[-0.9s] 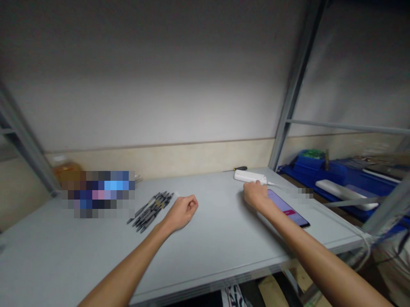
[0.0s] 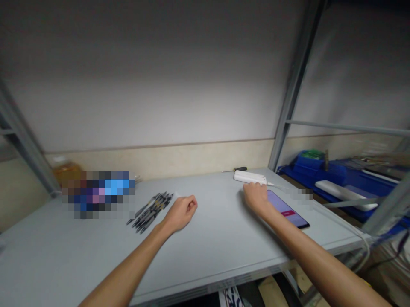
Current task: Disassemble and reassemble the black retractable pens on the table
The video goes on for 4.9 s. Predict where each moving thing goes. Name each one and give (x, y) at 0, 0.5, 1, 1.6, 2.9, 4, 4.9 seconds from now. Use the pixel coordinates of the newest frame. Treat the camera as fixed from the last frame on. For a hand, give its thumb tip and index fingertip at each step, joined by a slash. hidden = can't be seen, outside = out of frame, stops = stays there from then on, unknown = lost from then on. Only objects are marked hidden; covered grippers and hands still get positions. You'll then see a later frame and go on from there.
black retractable pen: hidden hidden hidden (201, 203) (197, 207) (203, 198) (199, 191)
left hand: (195, 205)/(197, 209) (172, 200)/(174, 195) (173, 200)/(177, 197) (199, 202)/(199, 199) (188, 209)/(190, 211) (198, 198)/(198, 200) (187, 187)/(184, 200)
right hand: (250, 190)/(247, 191) (245, 194)/(242, 194) (233, 197)/(231, 197) (204, 203)/(207, 205) (205, 202)/(203, 204) (210, 194)/(210, 196) (205, 192)/(207, 192)

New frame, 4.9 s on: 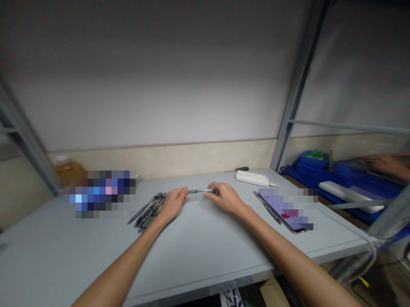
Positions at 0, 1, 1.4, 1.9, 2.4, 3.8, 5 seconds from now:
black retractable pen: (201, 191) (201, 189) (198, 188) (190, 185) (192, 187) (199, 190) (199, 188)
left hand: (188, 187)/(185, 200) (190, 189)/(186, 200) (185, 184)/(178, 198) (180, 181)/(174, 195) (181, 183)/(175, 196) (187, 186)/(180, 199) (189, 189)/(187, 192)
right hand: (206, 192)/(209, 192) (214, 190)/(214, 186) (215, 189)/(215, 184) (226, 182)/(224, 180) (222, 185)/(220, 183) (215, 191)/(213, 187) (213, 191)/(213, 191)

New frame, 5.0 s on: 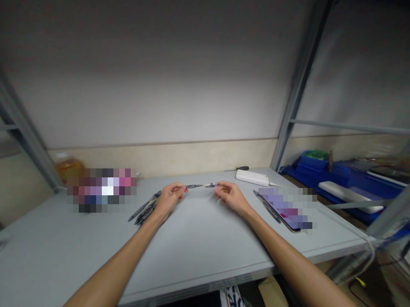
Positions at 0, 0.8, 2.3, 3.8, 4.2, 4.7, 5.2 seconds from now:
black retractable pen: (199, 186) (200, 188) (201, 192) (205, 194) (213, 195) (226, 199) (226, 197)
left hand: (189, 187)/(188, 190) (189, 188)/(188, 192) (189, 190)/(190, 192) (196, 195)/(196, 203) (205, 205)/(205, 206) (200, 199)/(199, 203) (199, 202)/(198, 207)
right hand: (214, 190)/(213, 189) (213, 190)/(213, 188) (213, 191)/(211, 200) (212, 189)/(213, 194) (221, 180)/(218, 182) (225, 173)/(228, 184) (225, 172)/(229, 184)

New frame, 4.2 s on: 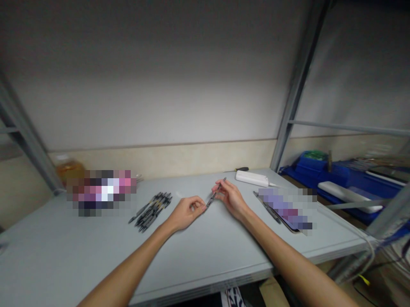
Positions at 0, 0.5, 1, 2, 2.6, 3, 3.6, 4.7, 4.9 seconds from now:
black retractable pen: (213, 196) (226, 200) (226, 198) (229, 193) (241, 188) (247, 193) (258, 201) stops
left hand: (206, 206)/(205, 207) (201, 201)/(199, 204) (200, 203)/(198, 208) (198, 204)/(199, 210) (179, 196)/(181, 193) (174, 199)/(179, 195) (172, 199)/(177, 194) (197, 202)/(200, 200) (199, 203)/(200, 200)
right hand: (221, 181)/(218, 183) (225, 174)/(228, 184) (225, 173)/(229, 184) (226, 170)/(225, 179) (239, 191)/(239, 190) (244, 191)/(239, 192) (238, 195)/(230, 196) (200, 210)/(199, 204) (199, 208)/(202, 207)

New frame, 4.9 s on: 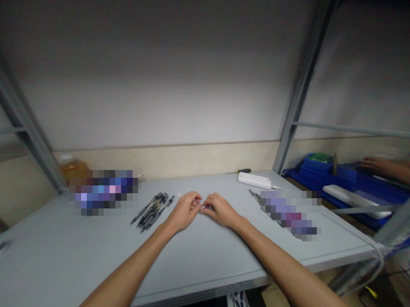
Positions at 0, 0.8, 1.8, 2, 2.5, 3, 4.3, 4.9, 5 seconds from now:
black retractable pen: (203, 206) (209, 204) (208, 202) (207, 203) (205, 194) (201, 193) (205, 187) (202, 187) (200, 187)
left hand: (201, 204)/(202, 202) (207, 205)/(204, 207) (203, 202)/(204, 205) (202, 200)/(200, 213) (196, 194)/(196, 200) (191, 189)/(189, 199) (195, 193)/(192, 189) (187, 185)/(186, 197) (185, 184)/(185, 197)
right hand: (201, 210)/(204, 209) (210, 204)/(214, 207) (212, 195)/(216, 200) (212, 196)/(216, 201) (210, 197)/(215, 198) (212, 192)/(213, 196) (216, 186)/(217, 183) stops

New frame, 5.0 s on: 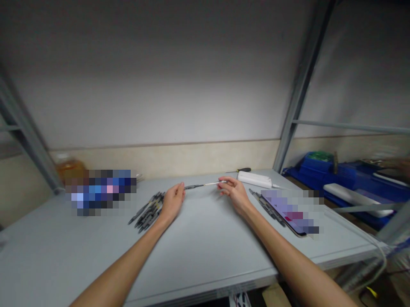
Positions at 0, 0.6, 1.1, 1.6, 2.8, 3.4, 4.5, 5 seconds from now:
black retractable pen: (199, 186) (190, 185) (192, 186) (192, 186) (201, 186) (203, 189) stops
left hand: (184, 183)/(184, 196) (180, 182)/(180, 194) (182, 183)/(181, 195) (182, 183)/(181, 195) (186, 185)/(184, 198) (190, 187)/(187, 198) stops
right hand: (218, 184)/(219, 180) (225, 180)/(224, 178) (221, 183)/(221, 180) (225, 182)/(224, 179) (218, 185)/(218, 182) (214, 189)/(213, 185) (215, 185)/(216, 199) (212, 188)/(211, 190)

